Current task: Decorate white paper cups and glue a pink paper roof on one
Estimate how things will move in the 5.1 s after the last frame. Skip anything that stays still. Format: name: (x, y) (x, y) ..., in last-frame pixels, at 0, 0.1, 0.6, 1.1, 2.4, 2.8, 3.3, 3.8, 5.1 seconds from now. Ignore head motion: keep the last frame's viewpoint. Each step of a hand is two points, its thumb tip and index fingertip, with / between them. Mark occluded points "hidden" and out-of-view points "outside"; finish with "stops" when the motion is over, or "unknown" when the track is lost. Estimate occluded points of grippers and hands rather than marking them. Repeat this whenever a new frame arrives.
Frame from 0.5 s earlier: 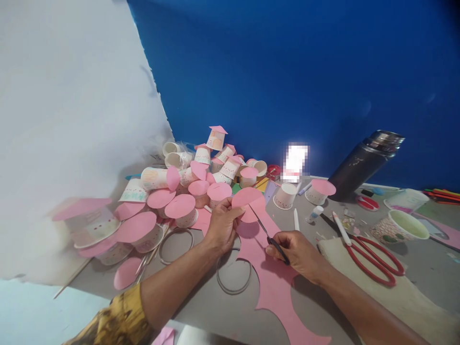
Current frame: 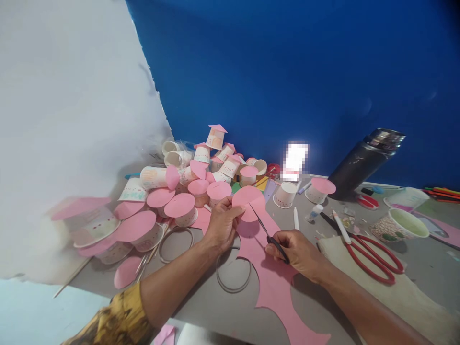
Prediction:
pink paper circle roof: (249, 203) (249, 203) (243, 199) (243, 199) (257, 213) (256, 214) (252, 207) (251, 204) (271, 226)
black-handled scissors: (269, 237) (269, 237) (276, 233) (276, 236) (272, 237) (272, 236) (272, 237) (271, 233) (275, 246)
left hand: (250, 208)/(242, 203) (250, 208)/(243, 204) (246, 203)/(242, 199) (244, 204)/(239, 200) (259, 217)/(253, 208) (259, 217)/(254, 209) (254, 210)/(249, 203) (252, 207)/(248, 203) (262, 232)/(258, 228)
right hand: (260, 248)/(277, 260) (260, 248)/(277, 260) (266, 242)/(283, 249) (267, 249)/(285, 253) (266, 245)/(277, 258) (265, 248)/(277, 258) (266, 247)/(277, 255) (279, 242)/(280, 238) (282, 220)/(281, 221)

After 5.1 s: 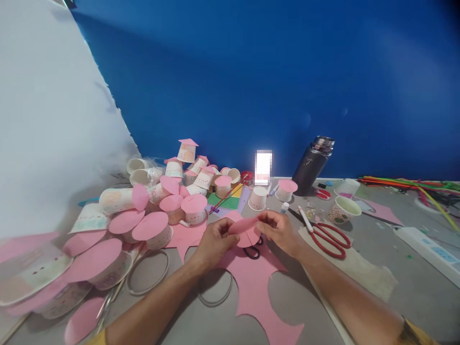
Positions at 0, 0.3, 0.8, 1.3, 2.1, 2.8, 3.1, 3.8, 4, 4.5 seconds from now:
pink paper circle roof: (246, 231) (246, 230) (243, 232) (243, 231) (236, 226) (238, 230) (241, 231) (236, 229) (237, 230) (238, 235)
left hand: (239, 238)/(234, 235) (240, 239)/(237, 233) (245, 238)/(239, 232) (243, 236)/(238, 228) (239, 233)/(228, 240) (242, 236)/(242, 237) (243, 238)/(240, 241) (249, 239)/(245, 233) (249, 242)/(245, 234) (249, 243)/(242, 237)
right hand: (254, 223)/(255, 224) (251, 232)/(254, 228) (249, 233)/(251, 230) (245, 238)/(254, 248) (249, 233)/(252, 241) (247, 233)/(254, 246) (249, 236)/(258, 247) (250, 232)/(251, 244) stops

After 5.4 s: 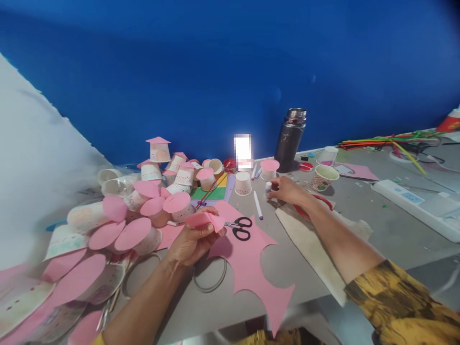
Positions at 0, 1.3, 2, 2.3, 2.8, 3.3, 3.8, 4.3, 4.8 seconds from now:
pink paper circle roof: (206, 221) (221, 226) (225, 229) (226, 230) (217, 222) (225, 217) (229, 220) (222, 214) (231, 235)
white glue stick: (269, 189) (241, 223) (236, 220) (242, 223) (249, 193) (248, 212) (248, 214) (248, 212) (247, 224)
left hand: (217, 228)/(215, 215) (227, 229)/(222, 214) (233, 231)/(228, 217) (232, 235)/(229, 218) (226, 224)/(220, 213) (229, 220)/(222, 213) (230, 229)/(224, 216) (230, 220)/(223, 213) (232, 232)/(233, 218)
right hand: (270, 195)/(271, 192) (240, 223)/(242, 220) (251, 216)/(247, 223) (244, 222)/(252, 225) (247, 196)/(247, 198) (230, 225)/(237, 223) (239, 219)/(249, 225) (230, 221)/(238, 224) (247, 232)/(250, 232)

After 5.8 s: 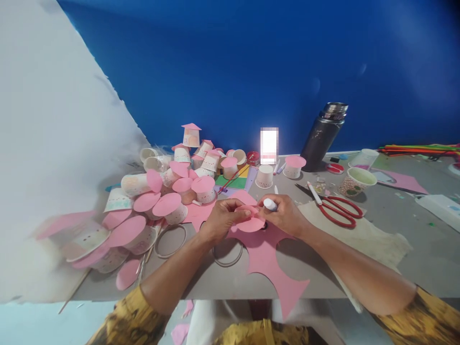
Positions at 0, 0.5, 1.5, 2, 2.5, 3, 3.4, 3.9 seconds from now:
pink paper circle roof: (249, 219) (249, 217) (243, 209) (245, 214) (247, 218) (246, 218) stops
white glue stick: (270, 204) (265, 203) (263, 204) (262, 206) (256, 212) stops
left hand: (254, 212)/(248, 213) (251, 210)/(248, 212) (245, 204)/(243, 205) (249, 208)/(248, 209) (246, 211)/(250, 212) (245, 211)/(249, 211) (244, 212)/(247, 214) (243, 210)/(244, 211)
right hand: (257, 209)/(261, 213) (250, 214)/(257, 206) (257, 205)/(261, 204) (253, 210)/(259, 204) (251, 215)/(255, 212) (248, 214)/(257, 211) (250, 215)/(256, 211) (249, 219)/(254, 212)

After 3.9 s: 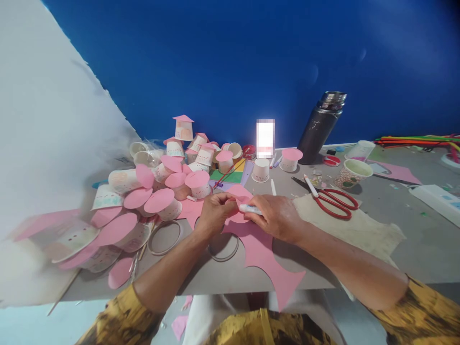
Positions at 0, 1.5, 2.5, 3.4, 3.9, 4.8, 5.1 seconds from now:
pink paper circle roof: (239, 211) (246, 217) (245, 217) (240, 194) (247, 200) (247, 200) (244, 204)
white glue stick: (250, 209) (266, 205) (265, 207) (268, 215) (276, 188) (276, 186) (276, 178)
left hand: (237, 206)/(239, 207) (247, 206)/(241, 214) (248, 213)/(241, 219) (239, 194)/(230, 186) (241, 195)/(243, 204) (247, 199)/(250, 205) (245, 201)/(246, 206)
right hand: (244, 214)/(250, 207) (249, 206)/(255, 214) (251, 206)/(255, 212) (250, 203)/(252, 201) (254, 194)/(263, 203) (256, 194)/(262, 202) (262, 185)/(265, 184)

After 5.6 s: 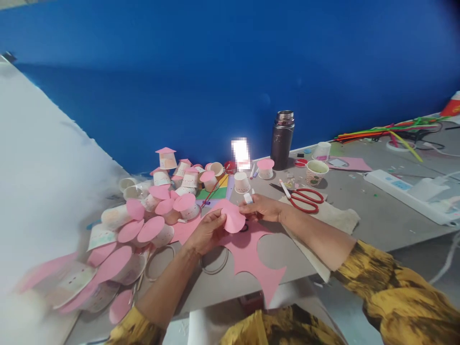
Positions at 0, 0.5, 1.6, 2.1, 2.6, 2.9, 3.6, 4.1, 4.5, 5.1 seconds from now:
pink paper circle roof: (233, 218) (238, 202) (246, 207) (246, 207) (237, 199) (232, 195) (239, 201) (239, 204) stops
white glue stick: (248, 198) (258, 182) (260, 176) (265, 174) (261, 175) (249, 188) (245, 195) (237, 195) (243, 198) (248, 183)
left hand: (228, 214)/(232, 213) (242, 205)/(232, 193) (240, 183)/(234, 174) (245, 196)/(240, 183) unknown
right hand: (238, 211)/(246, 212) (246, 190)/(252, 189) (258, 177)/(258, 174) (259, 175)/(260, 174) (257, 176)/(257, 175) (246, 190)/(245, 186) (241, 197)/(241, 193) (246, 198)/(236, 197) (242, 199)/(239, 197) (247, 184)/(248, 182)

